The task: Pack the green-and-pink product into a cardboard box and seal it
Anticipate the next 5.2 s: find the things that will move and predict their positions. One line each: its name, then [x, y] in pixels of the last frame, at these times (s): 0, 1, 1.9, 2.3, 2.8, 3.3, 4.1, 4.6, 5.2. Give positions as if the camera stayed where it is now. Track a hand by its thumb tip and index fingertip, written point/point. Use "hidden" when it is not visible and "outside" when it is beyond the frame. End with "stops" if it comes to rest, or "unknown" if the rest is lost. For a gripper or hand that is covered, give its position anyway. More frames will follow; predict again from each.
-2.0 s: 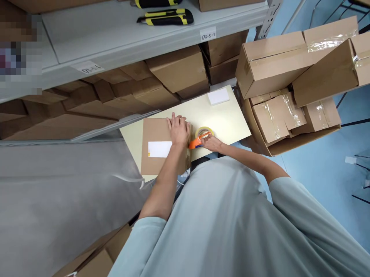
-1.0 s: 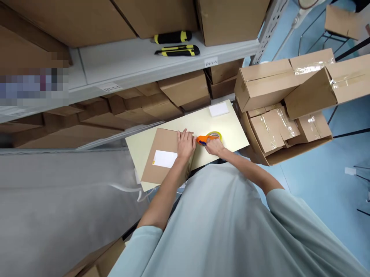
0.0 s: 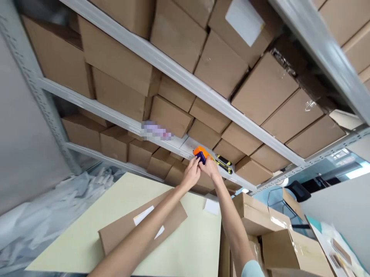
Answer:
taped cardboard box with white label: [145, 225] [145, 225] [151, 219] [153, 214] [151, 215] [152, 217] [159, 205] [160, 210] [159, 209]
left hand: [198, 167]/[201, 158] [108, 264]/[94, 255] [125, 219]/[112, 213] [145, 215]/[139, 201] [143, 232]/[154, 212] [139, 237]/[152, 218] [137, 206]/[135, 198] [127, 214]/[126, 213] [139, 207]/[142, 197]
right hand: [201, 161]/[205, 160] [197, 198]/[197, 195] [192, 211]/[190, 205] [176, 216]/[183, 206] [160, 232]/[168, 215] [153, 229]/[160, 214] [180, 211]/[187, 208] [164, 236]/[177, 229] [175, 222]/[176, 217]

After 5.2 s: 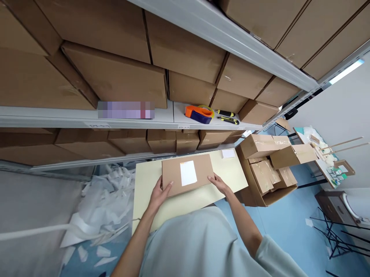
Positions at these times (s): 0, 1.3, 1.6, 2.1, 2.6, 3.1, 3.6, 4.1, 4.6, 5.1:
taped cardboard box with white label: [187, 173] [268, 189] [291, 185] [287, 171] [295, 172] [295, 172] [295, 172] hidden hidden hidden
left hand: [172, 181]/[166, 173] [272, 181]/[263, 175] [297, 184]/[288, 178] [296, 176]/[288, 170] [269, 168]/[262, 166] [223, 167]/[216, 164] [190, 178]/[189, 172] [166, 206]/[166, 199] outside unknown
right hand: [209, 177]/[206, 173] [303, 191]/[304, 188] [322, 180]/[323, 180] [304, 163]/[306, 162] [302, 159]/[302, 154] [243, 157]/[239, 150] [204, 158]/[202, 150] [178, 181]/[174, 179] outside unknown

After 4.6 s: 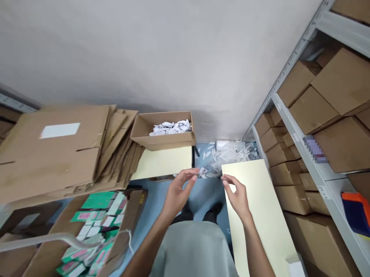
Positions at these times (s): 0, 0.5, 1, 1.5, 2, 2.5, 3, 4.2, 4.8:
green-and-pink product box: [117, 204] [117, 204] [117, 204] [117, 204] [117, 204] [117, 204] [112, 205] [85, 259] [49, 218]
left hand: [194, 177]/[195, 175] outside/[14, 254] outside outside outside outside/[12, 276] [76, 234]/[77, 234] outside outside
right hand: [223, 181]/[220, 177] [51, 241]/[67, 224] outside outside outside [33, 251]/[38, 248] [59, 228]/[54, 228] outside outside

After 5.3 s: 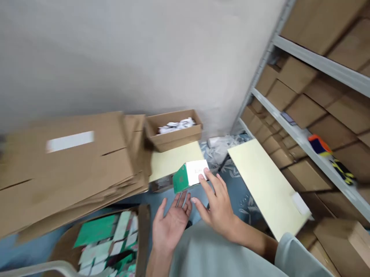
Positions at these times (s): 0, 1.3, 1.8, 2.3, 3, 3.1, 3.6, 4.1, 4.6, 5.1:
green-and-pink product box: [190, 175] [253, 155] [259, 158] [250, 168] [249, 173] [250, 172] [251, 172] [258, 164] [263, 151] [261, 153]
left hand: [168, 201]/[176, 190] [247, 143]/[247, 140] [254, 152]/[252, 151] [246, 162]/[246, 161] [243, 163]/[249, 161] [243, 163]/[249, 161] [243, 162]/[250, 162] [251, 157]/[257, 156] [256, 141]/[257, 147] [257, 144]/[256, 146]
right hand: [194, 200]/[197, 175] [267, 158]/[268, 161] [273, 161]/[274, 163] [257, 175]/[259, 175] [253, 174]/[256, 179] unknown

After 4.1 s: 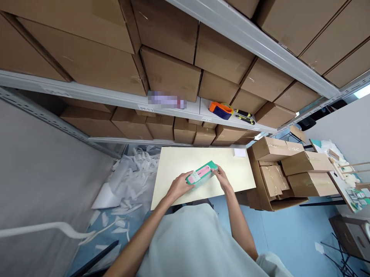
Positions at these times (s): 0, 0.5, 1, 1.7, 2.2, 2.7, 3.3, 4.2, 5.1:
green-and-pink product box: [202, 174] [197, 172] [199, 177] [196, 177] [194, 177] [193, 180] [192, 177] [195, 180] [193, 182]
left hand: [192, 185]/[194, 172] [183, 188]/[190, 183] [192, 196]/[187, 184] [183, 195]/[189, 188] [191, 193]/[186, 185] [181, 193]/[188, 183] [184, 195]/[184, 184] [186, 197]/[186, 186] [185, 198]/[186, 187]
right hand: [211, 169]/[211, 166] [208, 159]/[204, 154] [203, 166]/[208, 157] [206, 168]/[207, 155] [199, 170]/[203, 155] [205, 170]/[203, 158] [202, 168]/[203, 156] [203, 168]/[204, 159] [205, 168]/[206, 159]

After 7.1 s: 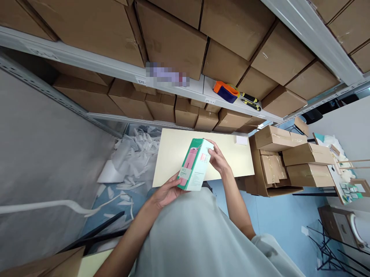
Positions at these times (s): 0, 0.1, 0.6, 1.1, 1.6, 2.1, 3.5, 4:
green-and-pink product box: [195, 165] [196, 165] [199, 161] [197, 165] [196, 162] [181, 164] [165, 144] [165, 144]
left hand: [183, 179]/[190, 169] [185, 178]/[191, 169] [192, 175]/[187, 165] [186, 176]/[190, 170] [192, 176]/[186, 166] [172, 161]/[176, 163] [118, 196]/[117, 195] [95, 265]/[99, 260]
right hand: [208, 150]/[205, 142] [207, 149]/[206, 144] [206, 147]/[208, 145] [208, 149]/[206, 144] [199, 152]/[202, 145] [177, 173]/[175, 159] [168, 156]/[167, 143] [155, 196]/[142, 183]

